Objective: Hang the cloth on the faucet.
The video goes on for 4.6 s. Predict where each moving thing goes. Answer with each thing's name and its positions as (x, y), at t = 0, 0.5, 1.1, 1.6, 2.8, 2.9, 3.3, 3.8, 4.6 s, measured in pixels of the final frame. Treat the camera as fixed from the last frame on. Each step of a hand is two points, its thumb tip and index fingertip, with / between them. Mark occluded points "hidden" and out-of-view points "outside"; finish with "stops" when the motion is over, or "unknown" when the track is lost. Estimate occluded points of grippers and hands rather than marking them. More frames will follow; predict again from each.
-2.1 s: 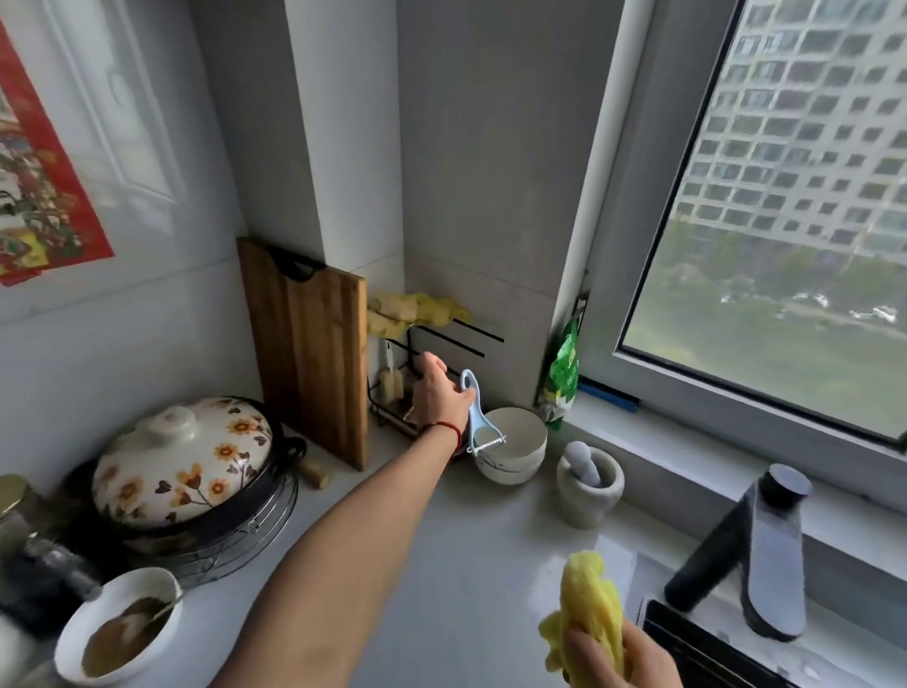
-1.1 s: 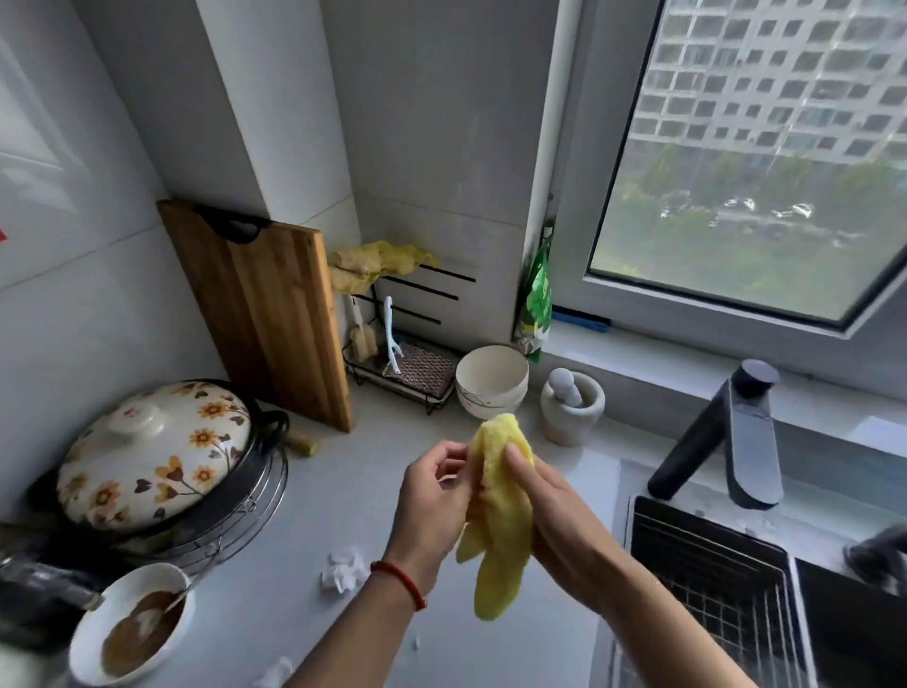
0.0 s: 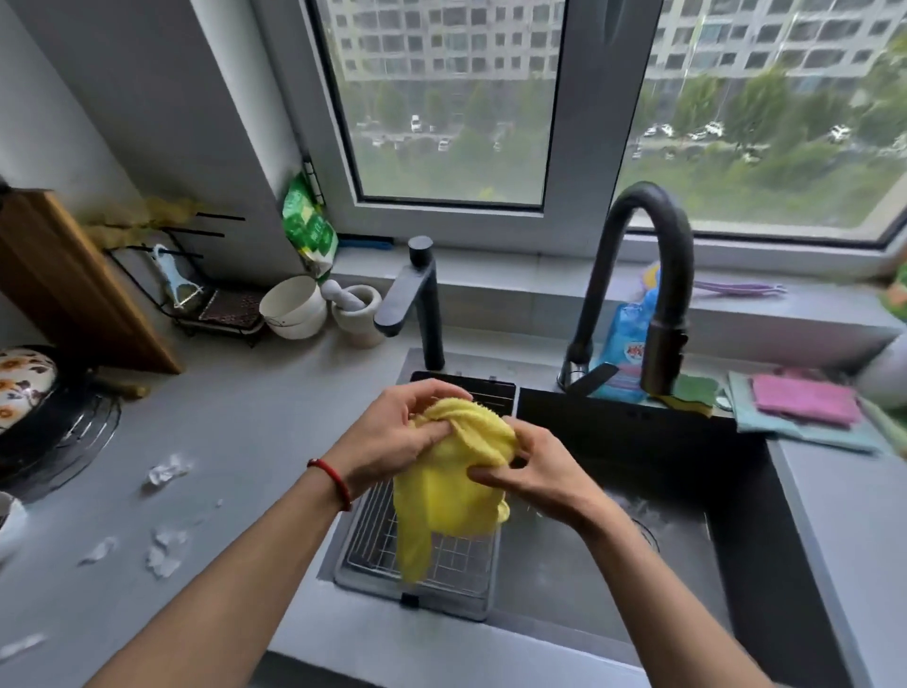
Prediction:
yellow cloth: (451, 479) (491, 460) (440, 471) (428, 440) (425, 489) (434, 511) (413, 446) (398, 276) (411, 290)
left hand: (453, 424)/(472, 399) (430, 397)/(444, 401) (364, 442)/(346, 422) (331, 416)/(331, 410) (365, 456)/(403, 464) (388, 452)/(416, 468) (376, 401)/(394, 396) (355, 259)/(363, 262) (287, 469)/(299, 456)
right hand: (466, 472)/(475, 444) (602, 406)/(542, 422) (525, 448)/(545, 428) (512, 424)/(517, 420) (448, 452)/(452, 458) (427, 455)/(436, 454) (468, 416)/(459, 418) (434, 263)/(438, 265) (436, 340)/(439, 317)

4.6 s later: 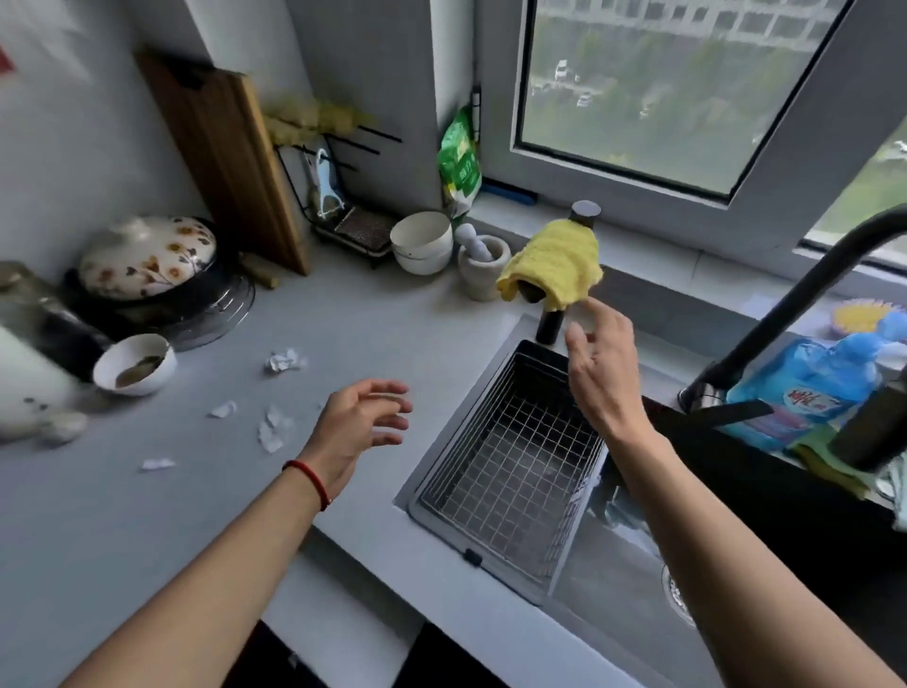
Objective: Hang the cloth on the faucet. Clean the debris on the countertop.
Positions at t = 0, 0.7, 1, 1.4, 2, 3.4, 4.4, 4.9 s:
white trash bin lid: (340, 617) (340, 617) (340, 617) (340, 617) outside outside stops
small white paper scrap: (222, 410) (222, 410) (222, 410) (222, 410) (222, 410) (222, 410) (222, 410) (218, 434)
left hand: (393, 408)/(404, 398) (320, 610)/(335, 596) (269, 656)/(277, 648) (285, 671)/(290, 670) outside (201, 438)/(182, 424) (255, 479)/(270, 471) (208, 436)/(210, 429)
right hand: (575, 324)/(581, 300) (400, 578)/(391, 573) (328, 645)/(322, 641) (315, 683)/(308, 675) (303, 673)/(298, 625) (264, 379)/(254, 352) (270, 470)/(266, 468) (294, 371)/(295, 376)

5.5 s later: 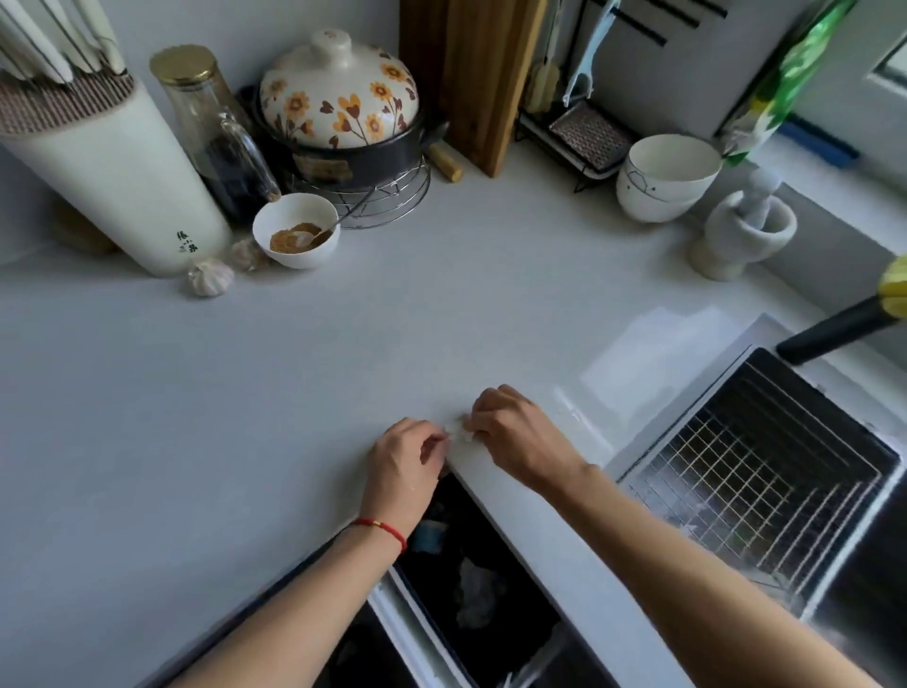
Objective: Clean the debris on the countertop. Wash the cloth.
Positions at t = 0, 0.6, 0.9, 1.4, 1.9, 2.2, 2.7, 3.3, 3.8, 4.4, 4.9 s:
white trash bin lid: (414, 636) (414, 636) (414, 636) (414, 636) (414, 636) (414, 636) (414, 636) (414, 636) (414, 636) (434, 617) (466, 572)
crumpled white paper wad: (463, 426) (464, 603) hidden hidden hidden hidden hidden hidden hidden hidden hidden
left hand: (443, 444)/(446, 441) (446, 561)/(456, 519) (440, 539)/(454, 508) (429, 517)/(447, 493) (356, 609)/(356, 592) (374, 617)/(388, 594) (390, 527)/(414, 526) (327, 584)/(341, 581) (358, 618)/(366, 584) (409, 600)/(415, 560) (389, 655)/(423, 583)
right hand: (488, 426)/(474, 434) (480, 580)/(480, 596) (472, 582)/(479, 574) (507, 430)/(503, 424) (448, 594)/(451, 596) (440, 622)/(435, 631) (452, 564)/(450, 589) (445, 575)/(436, 583) (479, 599)/(476, 583) outside outside

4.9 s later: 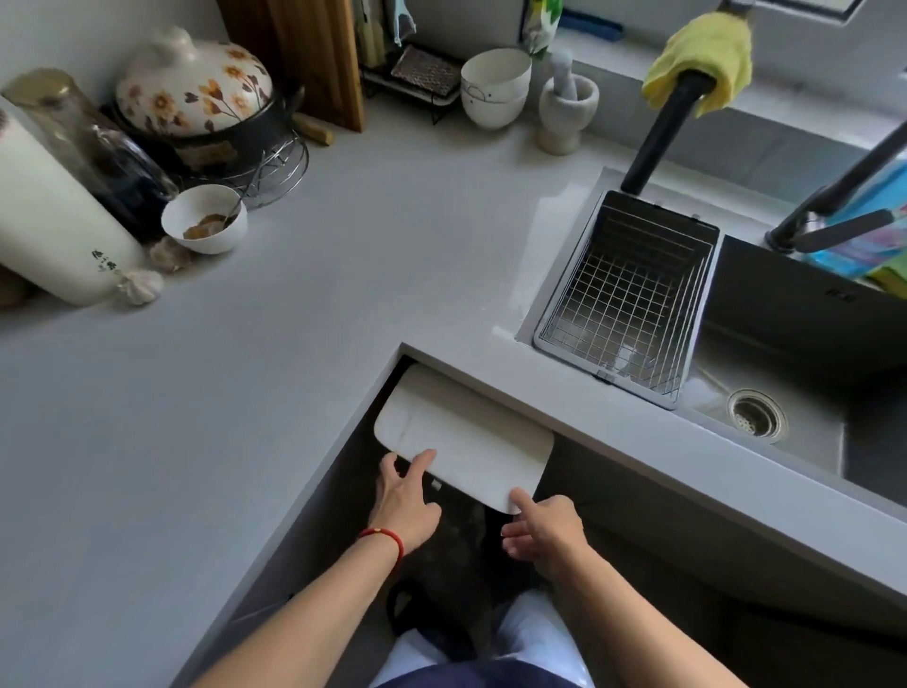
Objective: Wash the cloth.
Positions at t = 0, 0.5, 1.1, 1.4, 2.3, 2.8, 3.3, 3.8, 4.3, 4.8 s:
white trash bin lid: (463, 437) (439, 433) stops
pink cloth: hidden outside outside outside (849, 348) (808, 398) (800, 377) (789, 393) (786, 415) (792, 383)
left hand: (428, 506)/(433, 450) (630, 450)/(654, 448) outside outside (858, 304)/(868, 315) (810, 371)/(814, 372) (813, 352)/(821, 367) (789, 348)/(790, 364) (813, 368)/(815, 383) (805, 344)/(819, 375)
right hand: (511, 503)/(511, 530) (688, 506)/(670, 510) outside outside (882, 260)/(879, 235) (835, 403)/(829, 402) (824, 356)/(816, 353) (792, 388)/(791, 386) (795, 374)/(774, 381) (854, 230)/(830, 226)

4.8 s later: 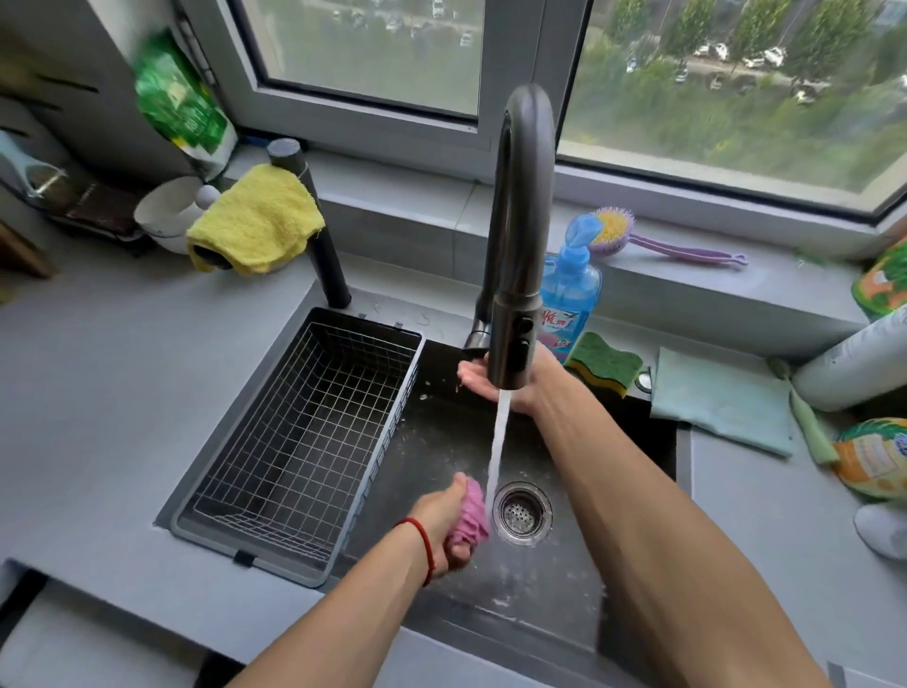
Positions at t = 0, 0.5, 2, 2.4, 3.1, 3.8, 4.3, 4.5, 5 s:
pink cloth: (469, 515) (482, 501) (511, 526) (499, 513) (503, 501) (501, 502) (493, 501) (494, 499) (494, 487)
left hand: (468, 474)/(482, 510) (499, 468)/(500, 483) (488, 487)/(482, 484) (483, 531)/(472, 514) (478, 469)/(474, 465) (475, 508)/(482, 473) (481, 491)/(472, 488) (483, 499)/(476, 494) (476, 480)/(484, 464)
right hand: (490, 347)/(469, 345) (478, 547)/(475, 457) (504, 469)/(468, 512) (483, 528)/(489, 515) (474, 514)/(457, 504) (500, 530)/(511, 527) (476, 532)/(491, 533) (497, 498)/(500, 488) (490, 501)/(501, 490)

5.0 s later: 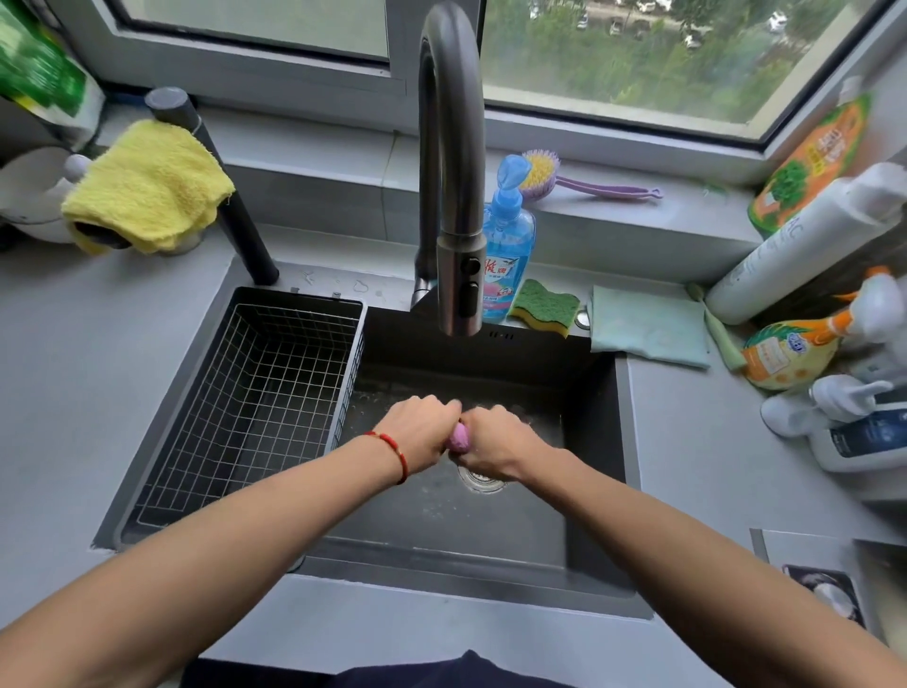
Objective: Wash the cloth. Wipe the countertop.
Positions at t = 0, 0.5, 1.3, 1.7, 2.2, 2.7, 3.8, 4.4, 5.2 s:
pink cloth: (459, 437) (458, 454) (466, 419) (480, 484) (432, 443) (439, 444) (120, 624) outside outside
left hand: (440, 434)/(446, 417) (435, 450)/(436, 442) (459, 423)/(441, 437) (481, 483)/(477, 479) (415, 453)/(412, 434) (390, 420)/(376, 447) (100, 616)/(64, 568) outside outside
right hand: (456, 452)/(465, 440) (446, 493)/(458, 482) (468, 413)/(475, 405) (482, 516)/(498, 483) (458, 447)/(445, 428) (478, 423)/(477, 418) (108, 660)/(91, 601) outside outside

